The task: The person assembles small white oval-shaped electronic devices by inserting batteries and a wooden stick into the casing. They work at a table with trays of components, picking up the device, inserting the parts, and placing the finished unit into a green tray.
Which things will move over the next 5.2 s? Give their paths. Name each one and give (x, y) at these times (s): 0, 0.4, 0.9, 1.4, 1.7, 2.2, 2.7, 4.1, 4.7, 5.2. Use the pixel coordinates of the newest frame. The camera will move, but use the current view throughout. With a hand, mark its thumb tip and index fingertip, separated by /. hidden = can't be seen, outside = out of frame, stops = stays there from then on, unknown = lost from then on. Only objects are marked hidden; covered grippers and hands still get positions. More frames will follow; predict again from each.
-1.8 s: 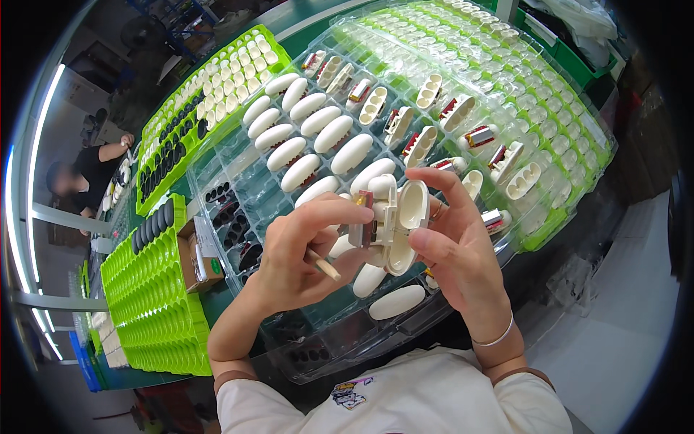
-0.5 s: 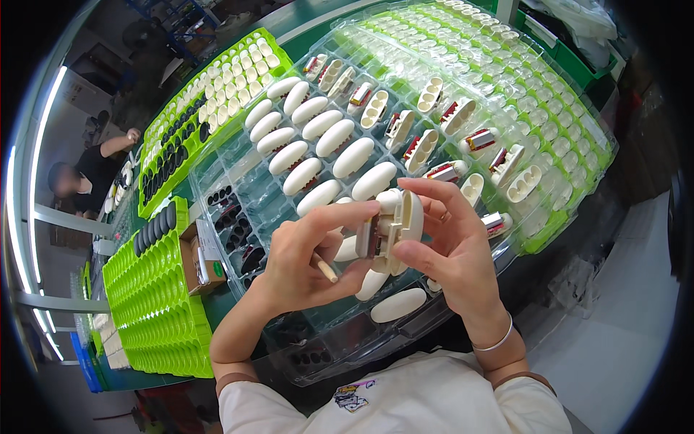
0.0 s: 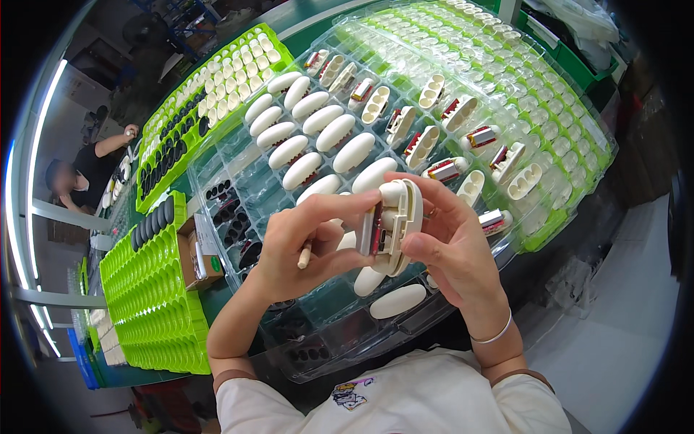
wooden stick: (306, 254) (308, 255) (307, 250) (319, 258) (326, 247) (324, 244) (159, 253) (334, 269) (354, 280) (362, 223)
white case insert with battery: (383, 228) (383, 227) (383, 230) (385, 242) (393, 236) (406, 236) (435, 216) (415, 226) (404, 219) (412, 223)
white oval lid: (410, 227) (412, 228) (413, 230) (404, 241) (414, 238) (422, 229) (450, 216) (431, 232) (421, 226) (431, 225)
left hand: (367, 264)/(371, 199) (363, 259)/(370, 197) (367, 266)/(369, 199) (375, 276)/(376, 214) (383, 274)/(387, 211) (392, 262)/(398, 204) (184, 230)/(180, 230) (393, 257)/(374, 240) (405, 273)/(384, 248) (414, 274)/(381, 202)
right hand: (401, 248)/(389, 179) (408, 244)/(395, 179) (400, 245)/(396, 185) (407, 250)/(381, 195) (414, 236)/(393, 193) (421, 222)/(408, 174) (449, 201)/(435, 166) (433, 218)/(442, 181) (418, 212)/(422, 181) (432, 207)/(428, 171)

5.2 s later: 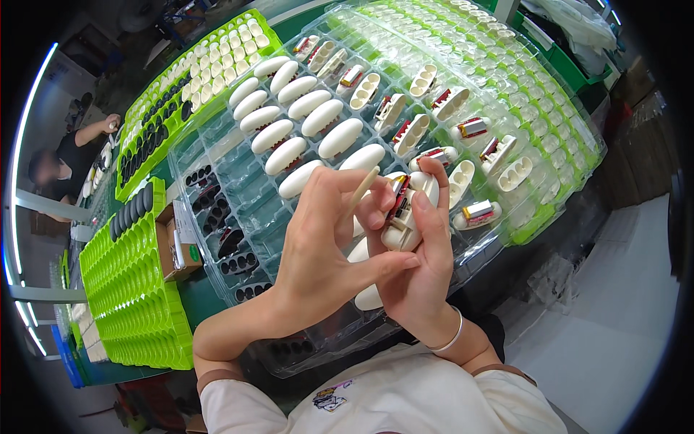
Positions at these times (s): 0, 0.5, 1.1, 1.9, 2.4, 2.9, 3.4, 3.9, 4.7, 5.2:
wooden stick: (349, 208) (349, 199) (387, 270) (386, 270) (385, 269) (383, 263) (381, 266) (368, 256) (334, 211) (325, 247)
white case insert with battery: (402, 209) (406, 213) (459, 202) (454, 209) (449, 212) (447, 205) (445, 208) (448, 193) (439, 216) (403, 207)
white oval lid: (422, 212) (425, 216) (468, 215) (466, 221) (461, 224) (460, 217) (461, 217) (460, 206) (452, 239) (414, 184)
left hand: (403, 263)/(370, 186) (402, 252)/(370, 183) (401, 273)/(411, 237) (392, 272)/(408, 253) (393, 270)/(409, 251) (397, 265)/(412, 240) (407, 266)/(415, 245) (397, 263)/(389, 255) (375, 238)/(371, 215) (376, 229)/(367, 190)
right hand: (424, 192)/(419, 157) (432, 195)/(428, 156) (510, 197)/(497, 154) (500, 197)/(496, 168) (478, 203)/(491, 183) (488, 191)/(483, 169) (480, 194)/(482, 175) (493, 175)/(483, 153) (479, 252)/(505, 151) (400, 220)/(418, 176)

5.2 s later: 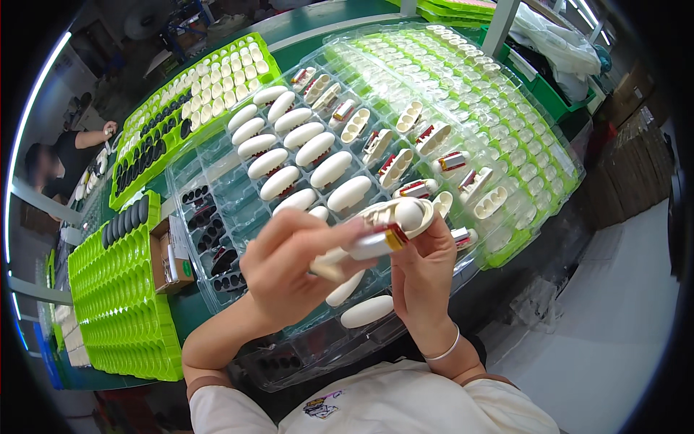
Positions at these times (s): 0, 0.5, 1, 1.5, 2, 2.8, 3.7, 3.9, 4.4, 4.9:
wooden stick: (318, 266) (316, 255) (285, 216) (284, 214) (332, 255) (319, 237) (312, 252) (210, 224) (145, 231) (360, 256)
white case insert with battery: (386, 233) (379, 228) (391, 249) hidden hidden hidden hidden hidden hidden hidden
white oval lid: (397, 214) (395, 242) (402, 244) (383, 259) (395, 246) stops
white oval lid: hidden hidden hidden hidden (505, 80) (483, 66) (378, 228) (387, 222) (432, 205) (497, 217)
left hand: (362, 252)/(356, 218) (363, 247)/(357, 208) (336, 213)/(331, 185) (333, 217)/(331, 190) (375, 265)/(376, 242) (344, 242)/(357, 219) (374, 262)/(355, 227) (258, 190)/(249, 183) (175, 213)/(171, 208) (409, 271)/(389, 265)
right hand: (384, 244)/(400, 207) (389, 251)/(403, 212) (407, 256)/(402, 234) (404, 264)/(384, 248) (501, 88)/(498, 79) (489, 78)/(490, 78) (394, 230)/(394, 183) (393, 221)/(396, 178) (448, 201)/(442, 166) (515, 215)/(506, 181)

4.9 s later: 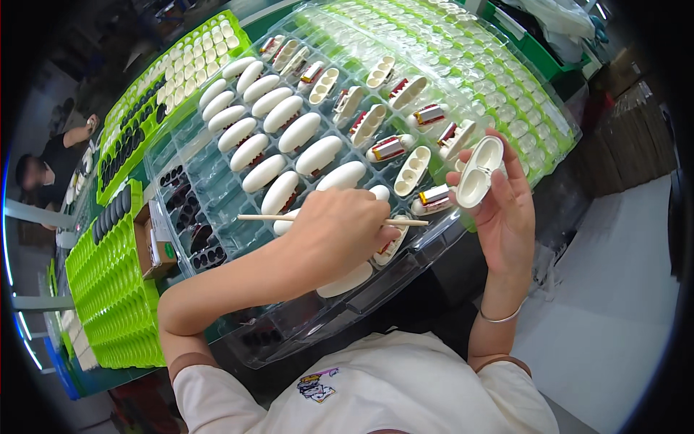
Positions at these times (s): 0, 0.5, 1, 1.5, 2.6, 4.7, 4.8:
wooden stick: (332, 220) (291, 208) (247, 203) (223, 238) (257, 238) (131, 264) (132, 263)
white case insert with battery: (390, 241) (352, 216) (322, 200) (321, 212) (329, 205) (372, 186) (375, 184)
white oval lid: (479, 171) (431, 182) (368, 187) (355, 199) (348, 204) (379, 189) (382, 187)
left hand: (385, 234)/(364, 228) (350, 229)/(333, 207) (307, 214)/(292, 186) (287, 227)/(297, 233) (313, 237)/(311, 160) (146, 247)/(144, 246) (148, 247)/(147, 246)
right hand: (498, 168)/(488, 132) (444, 187)/(435, 136) (372, 197)/(372, 136) (361, 212)/(346, 140) (343, 218)/(343, 154) (378, 160)/(360, 140) (379, 159)/(362, 139)

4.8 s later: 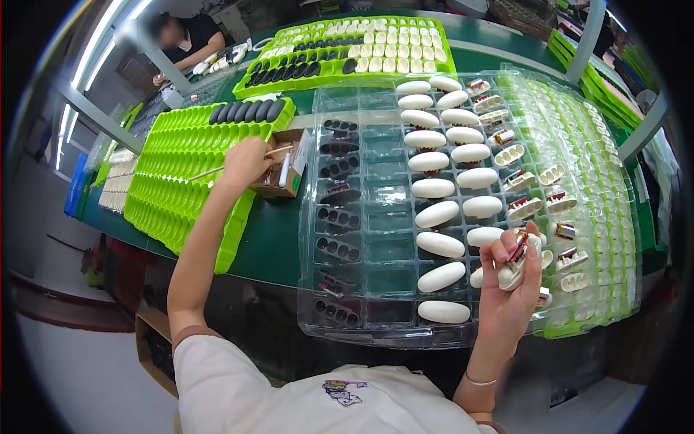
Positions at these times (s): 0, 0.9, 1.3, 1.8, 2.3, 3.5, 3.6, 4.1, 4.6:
wooden stick: (240, 164) (256, 146) (467, 252) (470, 257) (465, 255) (481, 250) (490, 237) (489, 236) (493, 241)
left hand: (266, 164)/(264, 162) (285, 153)/(286, 146) (492, 270)/(493, 259) (485, 269)/(481, 260) (487, 265)/(477, 261) (500, 299)/(516, 231) (504, 299)/(514, 229) (507, 297)/(511, 227) (500, 304)/(520, 235)
right hand: (537, 246)/(529, 222) (532, 249)/(524, 229) (542, 250)/(540, 228) (529, 251)/(537, 230) (526, 249)/(529, 232) (540, 253)/(532, 229) (542, 256)/(534, 230) (550, 259)/(533, 225) (549, 263)/(533, 228)

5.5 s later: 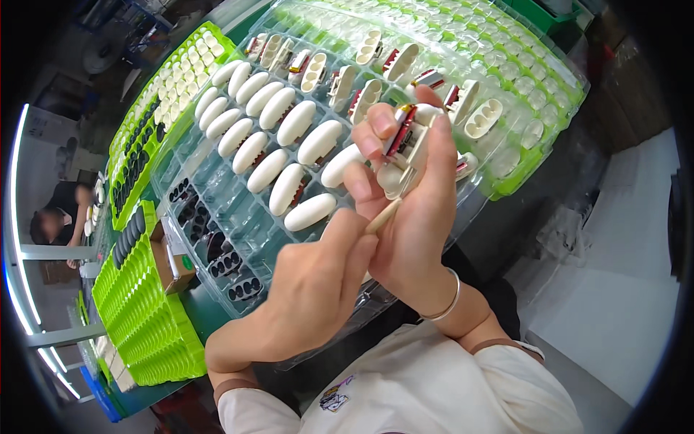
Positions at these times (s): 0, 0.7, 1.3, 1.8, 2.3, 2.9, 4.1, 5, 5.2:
wooden stick: (349, 247) (357, 253) (360, 258) (361, 257) (367, 255) (369, 255) (365, 250) (292, 192) (284, 184)
white case insert with battery: (403, 146) (421, 147) (426, 146) (428, 147) (432, 155) (433, 157) (403, 170) (359, 162) (355, 159)
white oval lid: (421, 155) (436, 157) (442, 157) (446, 159) (449, 166) (450, 168) (423, 178) (387, 172) (382, 164)
left hand: (365, 240)/(357, 233) (376, 247)/(379, 227) (379, 246)/(385, 227) (368, 241)/(377, 244) (384, 246)/(382, 240) (386, 248)/(384, 242) (385, 244)/(391, 219) (347, 201)/(339, 167) (338, 193)/(323, 155)
right hand: (452, 118)/(415, 87) (481, 126)/(440, 82) (486, 126)/(444, 85) (494, 130)/(448, 88) (488, 142)/(460, 95) (494, 145)/(469, 96) (455, 153)/(431, 116) (379, 176)/(383, 92) (360, 194)/(366, 131)

